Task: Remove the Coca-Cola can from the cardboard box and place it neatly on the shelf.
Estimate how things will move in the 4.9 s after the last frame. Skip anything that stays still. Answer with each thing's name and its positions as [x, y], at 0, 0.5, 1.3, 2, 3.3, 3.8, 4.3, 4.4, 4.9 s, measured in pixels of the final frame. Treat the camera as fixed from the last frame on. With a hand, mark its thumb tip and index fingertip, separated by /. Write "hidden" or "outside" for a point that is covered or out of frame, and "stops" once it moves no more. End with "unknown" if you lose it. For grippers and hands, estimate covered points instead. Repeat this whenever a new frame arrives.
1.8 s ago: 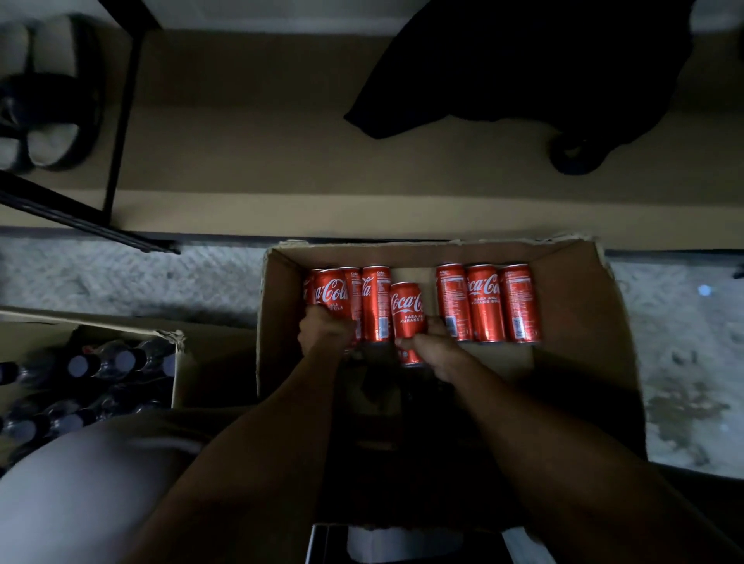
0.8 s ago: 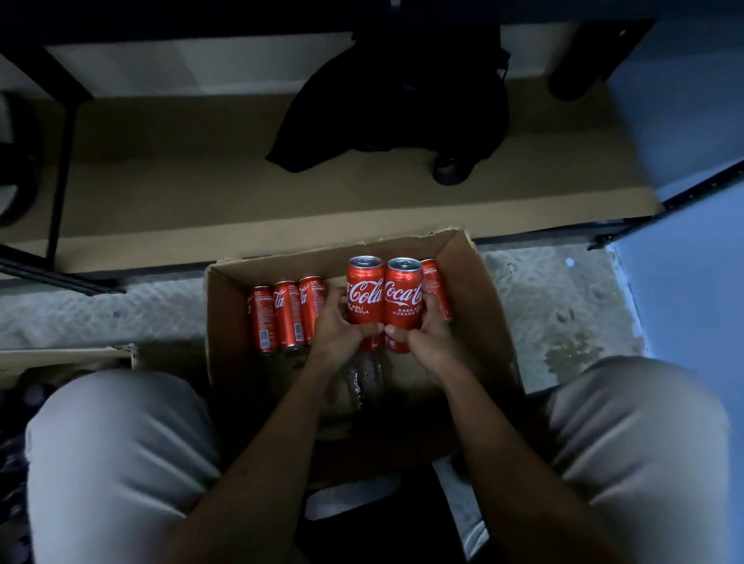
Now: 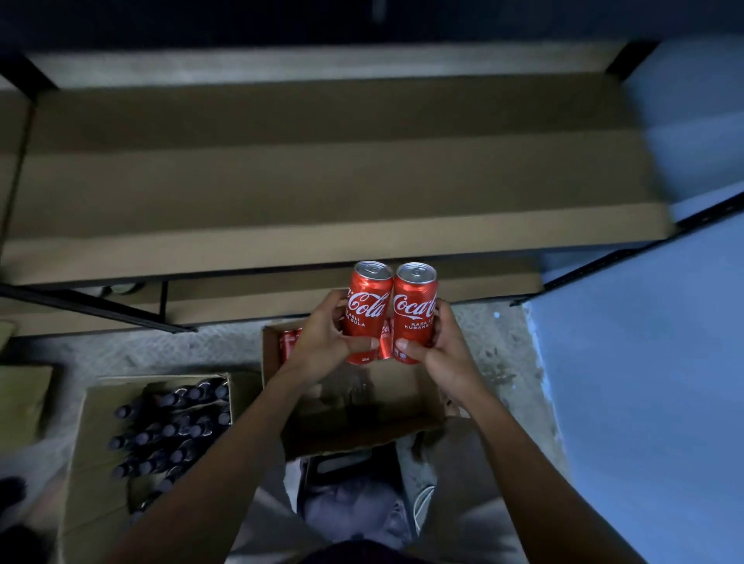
red Coca-Cola can: [367, 310] [406, 127] outside outside outside outside outside stops
red Coca-Cola can: [414, 312] [518, 154] hidden outside outside outside outside stops
left hand: [380, 346]/[360, 298] [421, 234]/[395, 128] outside outside outside unknown
right hand: [398, 347]/[416, 304] [456, 243]/[503, 139] outside outside outside outside outside outside outside

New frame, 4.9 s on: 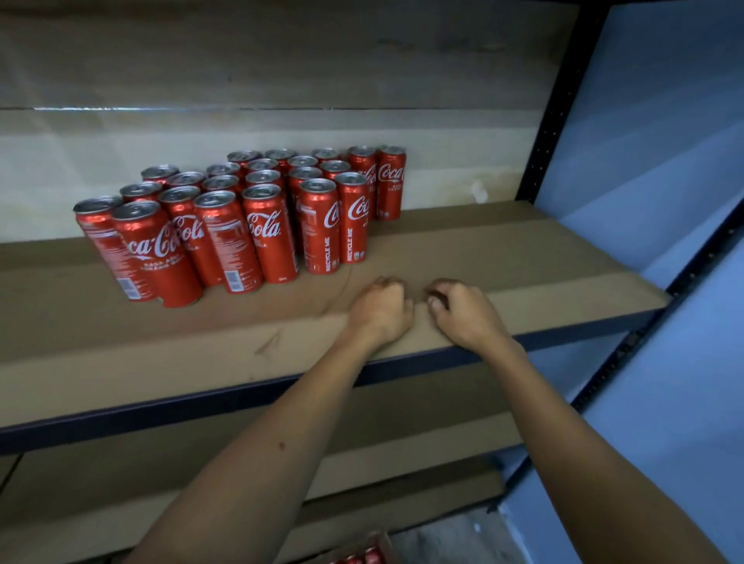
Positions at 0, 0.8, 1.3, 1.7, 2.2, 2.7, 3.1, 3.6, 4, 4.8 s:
left hand: [407, 297]/[399, 291] [308, 537]/[321, 496] outside outside outside outside outside outside outside outside
right hand: [432, 299]/[427, 294] [392, 481]/[390, 453] outside/[371, 556] outside outside outside outside outside outside outside

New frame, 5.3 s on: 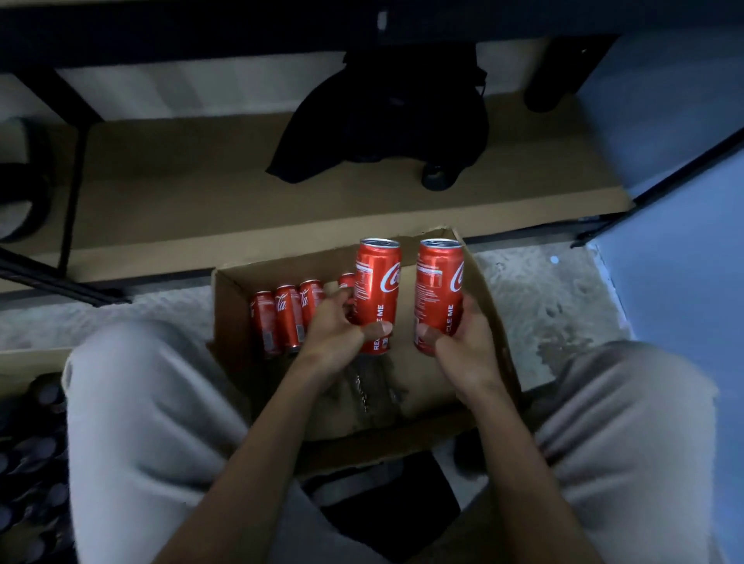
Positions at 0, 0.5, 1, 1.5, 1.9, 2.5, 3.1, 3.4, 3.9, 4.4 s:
red Coca-Cola can: [375, 295] [495, 38] hidden hidden hidden hidden hidden hidden hidden hidden
red Coca-Cola can: [438, 295] [610, 42] hidden hidden hidden hidden hidden hidden hidden hidden
left hand: [396, 324]/[369, 286] [515, 158]/[460, 110] unknown
right hand: [415, 328]/[438, 292] [543, 193]/[572, 100] unknown

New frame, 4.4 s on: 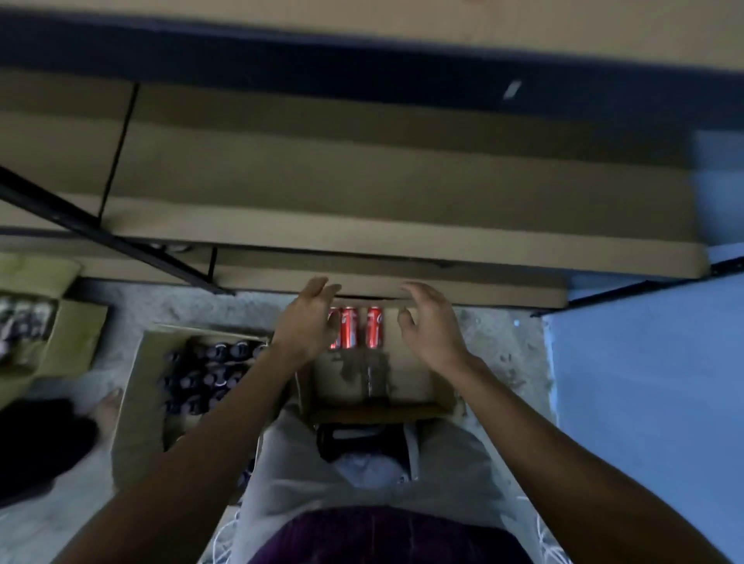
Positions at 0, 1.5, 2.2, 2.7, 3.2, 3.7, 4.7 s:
red Coca-Cola can: [349, 328] [349, 328] [359, 329] [361, 327] [361, 327] [365, 354] [381, 376]
red Coca-Cola can: [373, 327] [373, 327] [374, 329] [380, 330] [387, 332] [392, 354] [405, 369]
left hand: [334, 317]/[337, 287] [356, 340]/[349, 330] [361, 330]/[355, 327] [370, 334]/[344, 324] [363, 336]/[343, 319] [373, 359]/[360, 338] [393, 363]/[383, 337]
right hand: [405, 312]/[402, 286] [369, 346]/[376, 335] [365, 336]/[376, 331] [377, 340]/[392, 331] [378, 340]/[394, 336] [382, 359]/[397, 347] [396, 362]/[414, 346]

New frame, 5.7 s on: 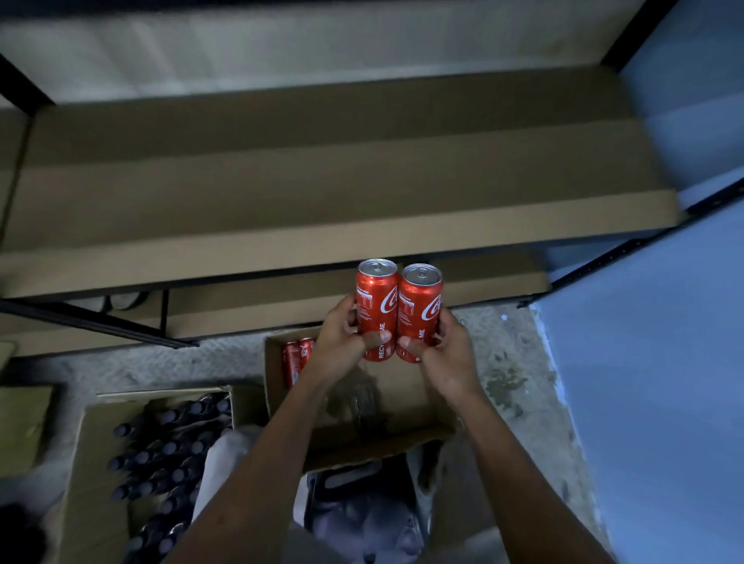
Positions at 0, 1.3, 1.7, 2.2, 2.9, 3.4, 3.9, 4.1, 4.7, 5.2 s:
red Coca-Cola can: [292, 364] [292, 364] [292, 364] [292, 364] [292, 364] [292, 364] [292, 364] [292, 364] [293, 362] [311, 360]
red Coca-Cola can: [307, 352] [307, 352] [307, 352] [307, 352] [307, 352] [307, 352] [307, 352] [307, 352] [307, 352] [328, 358]
red Coca-Cola can: [377, 309] outside outside outside outside stops
red Coca-Cola can: [418, 312] outside outside outside outside stops

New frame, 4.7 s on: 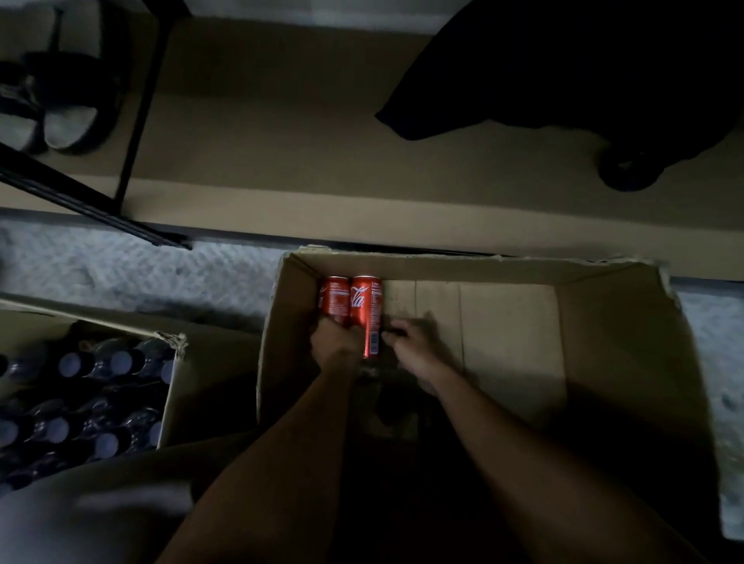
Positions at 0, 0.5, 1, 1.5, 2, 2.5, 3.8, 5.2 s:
red Coca-Cola can: [335, 312] [447, 297] [575, 425] hidden hidden hidden hidden hidden
red Coca-Cola can: [366, 315] [415, 317] [462, 374] outside hidden hidden hidden hidden
left hand: [356, 328]/[332, 323] [379, 332]/[358, 324] [399, 381]/[394, 356] [477, 431]/[484, 382] [558, 508]/[499, 416] [522, 437]/[480, 354] unknown
right hand: [384, 333]/[388, 322] [401, 320]/[403, 324] [424, 383]/[419, 361] [484, 402]/[492, 365] [545, 488]/[572, 427] [536, 435]/[573, 371] unknown

